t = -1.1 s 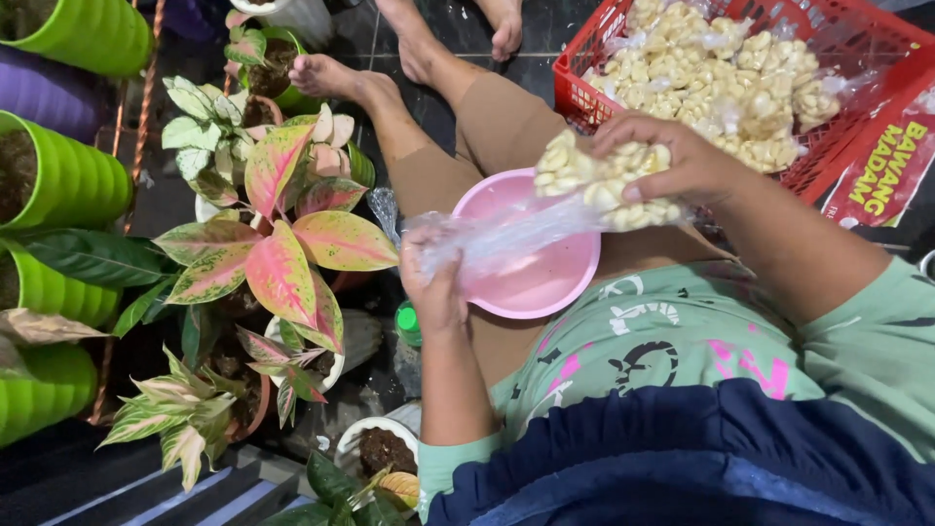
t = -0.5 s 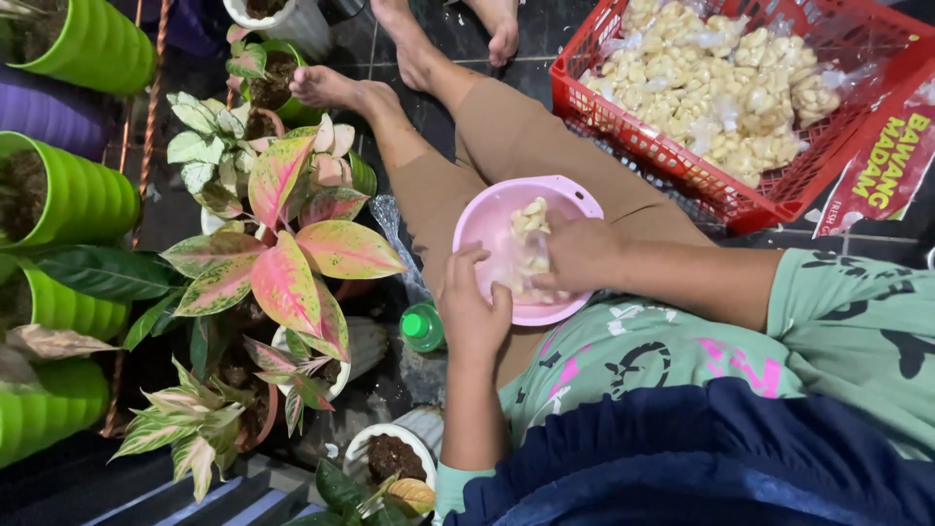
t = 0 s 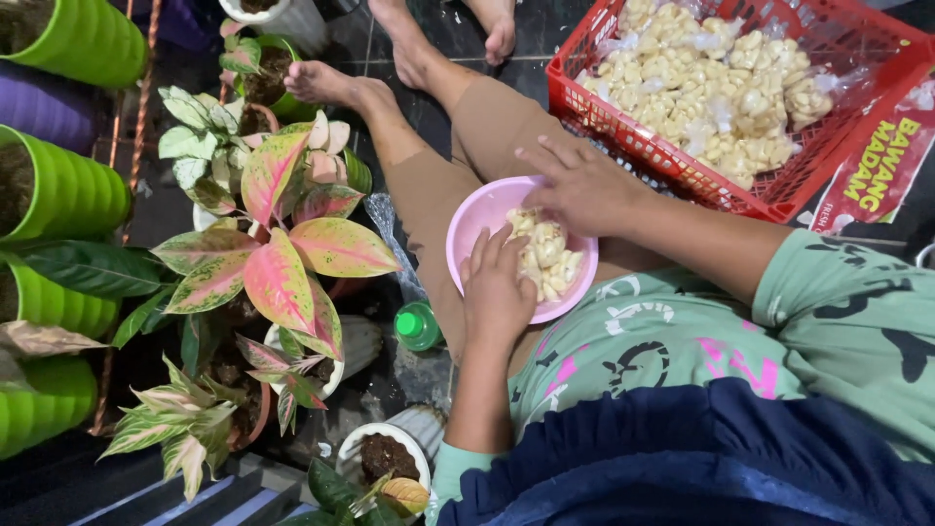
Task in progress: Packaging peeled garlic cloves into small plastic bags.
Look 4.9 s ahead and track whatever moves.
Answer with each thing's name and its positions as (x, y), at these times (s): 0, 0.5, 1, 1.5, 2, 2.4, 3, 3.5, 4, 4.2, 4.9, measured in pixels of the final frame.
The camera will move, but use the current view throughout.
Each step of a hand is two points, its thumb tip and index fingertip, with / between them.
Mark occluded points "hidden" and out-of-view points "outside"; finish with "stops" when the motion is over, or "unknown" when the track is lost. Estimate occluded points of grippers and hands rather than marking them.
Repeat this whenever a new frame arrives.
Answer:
clear plastic bag of garlic with a long loose end: (538, 245) (532, 238) (544, 259) (527, 253) (513, 261) (534, 242) (518, 259) (502, 269) (499, 279) stops
small bag of peeled garlic: hidden hidden hidden hidden hidden hidden hidden (545, 243) (526, 241) (523, 240) (537, 207)
left hand: (525, 282)/(526, 243) (560, 291)/(564, 254) (510, 275)/(519, 243) (523, 283)/(516, 262) (498, 250)/(488, 253) (541, 273)/(517, 227) (504, 258)/(497, 241) (466, 272)/(456, 275) (448, 288)/(440, 286) (455, 294)/(448, 291) (489, 265)/(475, 239)
right hand: (544, 216)/(525, 198) (554, 227)/(546, 215) (578, 240)/(582, 230) (547, 264)/(530, 231) (535, 296)/(513, 236) (543, 242)/(527, 216) (521, 274)/(506, 228) (527, 209)/(510, 201) (534, 244)/(539, 227) (529, 257)/(526, 227) (547, 223)/(528, 193)

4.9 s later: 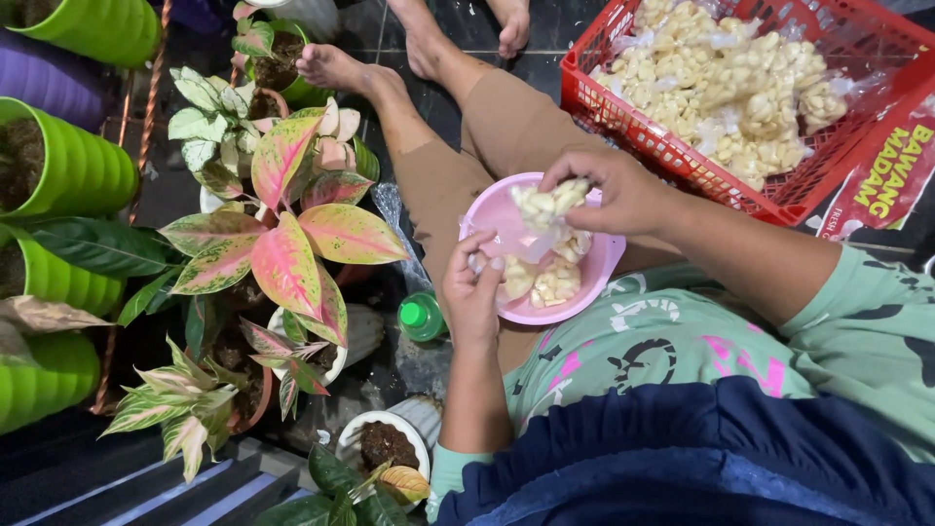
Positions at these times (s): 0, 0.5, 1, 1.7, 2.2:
clear plastic bag of garlic with a long loose end: (513, 275) (518, 238) (511, 241) (513, 250) (508, 239)
small bag of peeled garlic: (549, 202) (549, 225) hidden hidden (564, 233)
left hand: (499, 259)/(486, 231) (527, 240)/(512, 219) (520, 243)/(499, 215) (492, 253)/(502, 248) (459, 241)/(462, 241)
right hand: (559, 218)/(541, 187) (531, 259)/(512, 218) (527, 220)/(517, 211) (515, 224)/(502, 223) (589, 241)/(562, 223)

